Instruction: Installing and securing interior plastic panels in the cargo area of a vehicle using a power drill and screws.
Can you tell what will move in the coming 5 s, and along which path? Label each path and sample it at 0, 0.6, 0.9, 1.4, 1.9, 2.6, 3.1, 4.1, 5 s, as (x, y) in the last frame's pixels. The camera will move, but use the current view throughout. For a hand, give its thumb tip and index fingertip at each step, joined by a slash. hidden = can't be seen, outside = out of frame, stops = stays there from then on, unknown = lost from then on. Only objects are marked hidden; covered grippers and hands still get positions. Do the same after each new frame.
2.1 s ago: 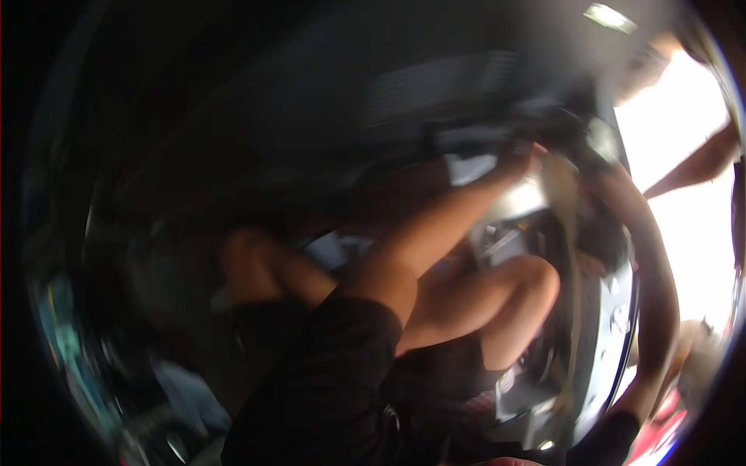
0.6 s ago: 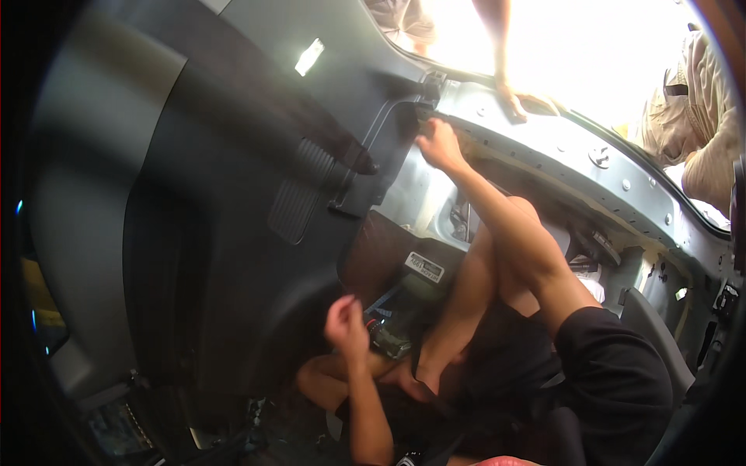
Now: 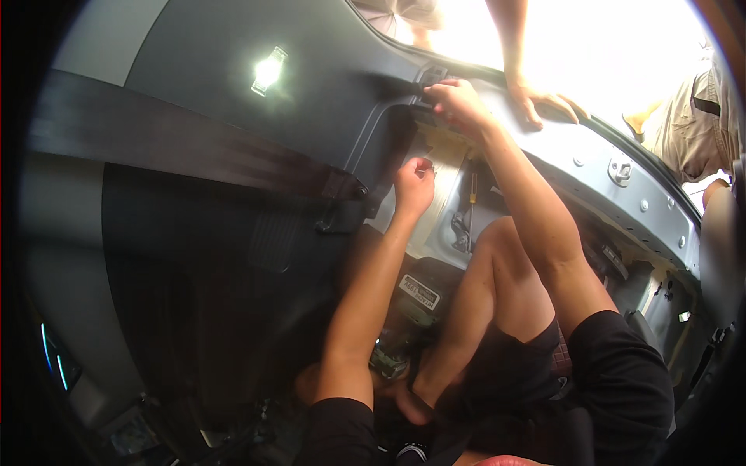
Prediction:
left hand: (428, 171)/(428, 165) (407, 154)/(411, 137) (424, 78)/(440, 66) (462, 89)/(440, 87) (479, 93)/(435, 83) (467, 88)/(446, 86) (483, 63)/(470, 64) (367, 286)/(365, 275) (383, 353)/(376, 345)
right hand: (431, 94)/(436, 95) (433, 106)/(431, 92) (432, 106)/(430, 89) (425, 113)/(422, 96) (432, 112)/(429, 98) (434, 110)/(439, 122) (432, 102)/(428, 102) (472, 222)/(473, 218) (411, 317)/(405, 310)

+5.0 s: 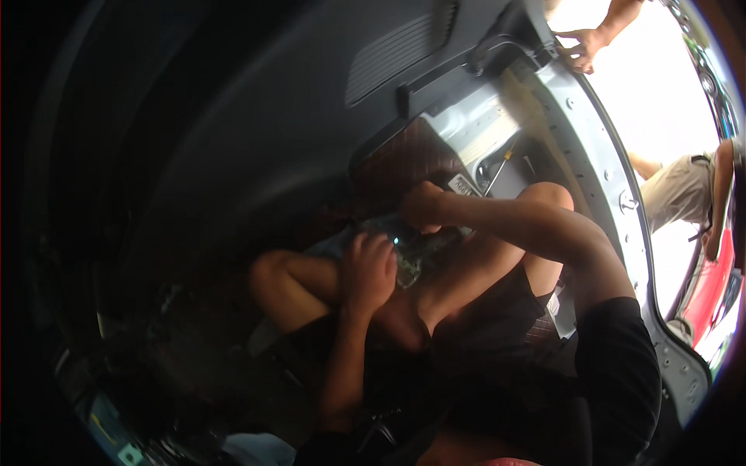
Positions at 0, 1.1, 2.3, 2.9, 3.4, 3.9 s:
metal trim pry tool with dark handle: hidden (490, 134) (473, 127) (470, 120) (468, 123) (475, 129)
left hand: (395, 256)/(390, 243) (438, 127)/(436, 125) (432, 125)/(435, 123) (444, 145)/(437, 131) (449, 135)/(438, 131) (438, 119)/(432, 120)
right hand: (428, 228)/(421, 220) (487, 136)/(492, 143) (471, 133)/(476, 132) stops

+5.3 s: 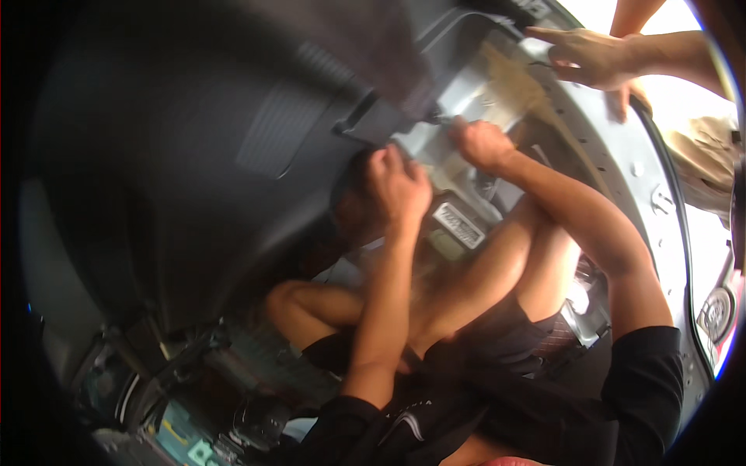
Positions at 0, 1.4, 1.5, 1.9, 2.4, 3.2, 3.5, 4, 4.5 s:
metal trim pry tool with dark handle: (455, 125) (453, 123) (454, 122) (450, 123) (450, 120) (454, 119) (452, 117) (454, 115) (490, 149)
left hand: (411, 162)/(390, 146) (406, 170)/(410, 157) (421, 170)/(418, 162) (425, 160)/(412, 166) (416, 139)/(408, 150) (403, 170)/(398, 153) (415, 221)/(415, 193) (424, 198)/(415, 169) (424, 190)/(416, 162)
right hand: (460, 136)/(464, 131) (456, 131)/(463, 125) (456, 130)/(463, 125) (456, 134)/(463, 128) (456, 128)/(463, 124) (456, 127)/(465, 121) (456, 128)/(465, 120) (455, 123)/(465, 117) (508, 169)/(503, 160)

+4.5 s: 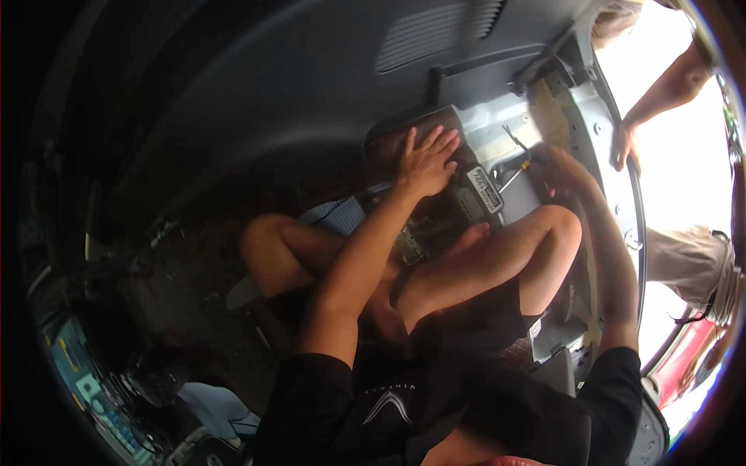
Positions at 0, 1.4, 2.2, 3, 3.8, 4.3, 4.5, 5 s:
flat black utility knife: hidden hidden hidden hidden (398, 239) (411, 146) (404, 146) (386, 144)
left hand: (454, 163)/(456, 138) (255, 302)/(251, 302) (220, 287)/(218, 279) (276, 332)/(269, 330) (377, 234)/(382, 231) (360, 169)/(355, 170) (366, 161)/(363, 164) (354, 146)/(354, 148)
right hand: (534, 168)/(530, 161) (546, 389)/(554, 368) (621, 391)/(622, 377) (569, 207)/(569, 191) (382, 268)/(380, 231) (417, 155)/(418, 159) (412, 147)/(409, 153) (400, 144)/(391, 144)

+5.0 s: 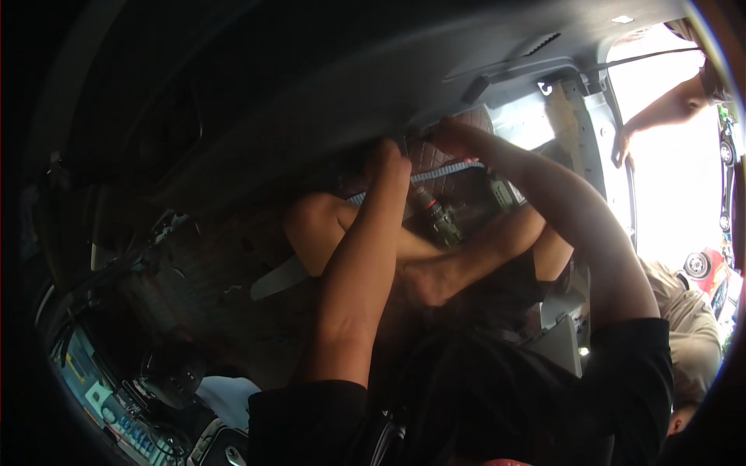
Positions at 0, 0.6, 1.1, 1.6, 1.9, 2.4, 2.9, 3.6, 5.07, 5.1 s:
flat black utility knife: (424, 136) (427, 141) (426, 144) (426, 145) (423, 148) (423, 142) (445, 144) (464, 131) (480, 117) (479, 117)
left hand: (389, 135)/(385, 137) (385, 148)/(382, 145) (385, 160)/(388, 158) (393, 155)/(397, 152) (392, 154)/(398, 154) (393, 154)/(397, 154) (390, 155)/(393, 154) (387, 154)/(388, 152) (484, 163)/(486, 144) (484, 163)/(485, 144)
right hand: (439, 138)/(427, 136) (431, 148)/(423, 145) (427, 161)/(427, 150) (442, 156)/(433, 158) (427, 158)/(423, 152) (436, 151)/(432, 153) (447, 149)/(442, 141) (469, 138)/(467, 131) (490, 126)/(489, 125) (487, 124)/(485, 122)

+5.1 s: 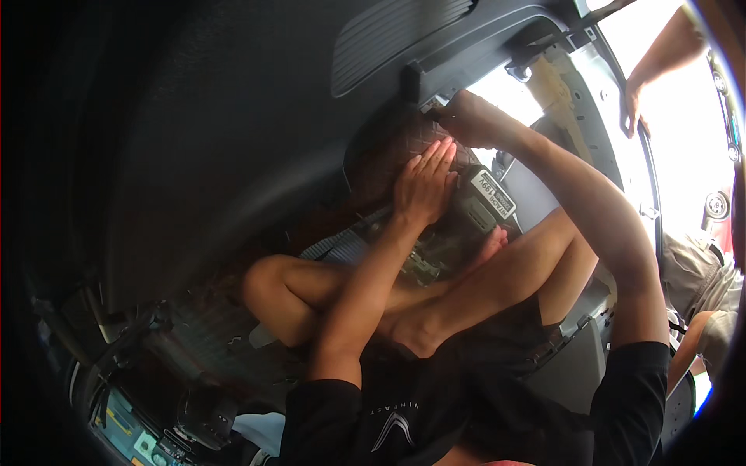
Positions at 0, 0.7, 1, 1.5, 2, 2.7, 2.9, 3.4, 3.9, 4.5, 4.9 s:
flat black utility knife: (435, 114) (441, 113) (441, 115) (533, 143) (513, 155) (414, 133) (411, 133) (410, 136) (380, 164) (342, 165) (333, 173)
left hand: (454, 172)/(452, 147) (454, 169)/(435, 127) (449, 158)/(432, 121) (436, 157)/(445, 131) (396, 179)/(395, 150) (334, 183)/(331, 183) (322, 184)/(322, 182) (323, 187)/(329, 188) (327, 184)/(324, 181) (326, 184)/(336, 174) (309, 194)/(322, 186)
right hand: (447, 121)/(446, 118) (447, 117)/(451, 121) (444, 120)/(442, 117) (551, 154)/(533, 132) (520, 169)/(507, 151) (414, 152)/(412, 136) (412, 154)/(415, 144) (413, 153)/(416, 144) (388, 189)/(393, 180) (337, 182)/(350, 186) (341, 197)/(341, 196)

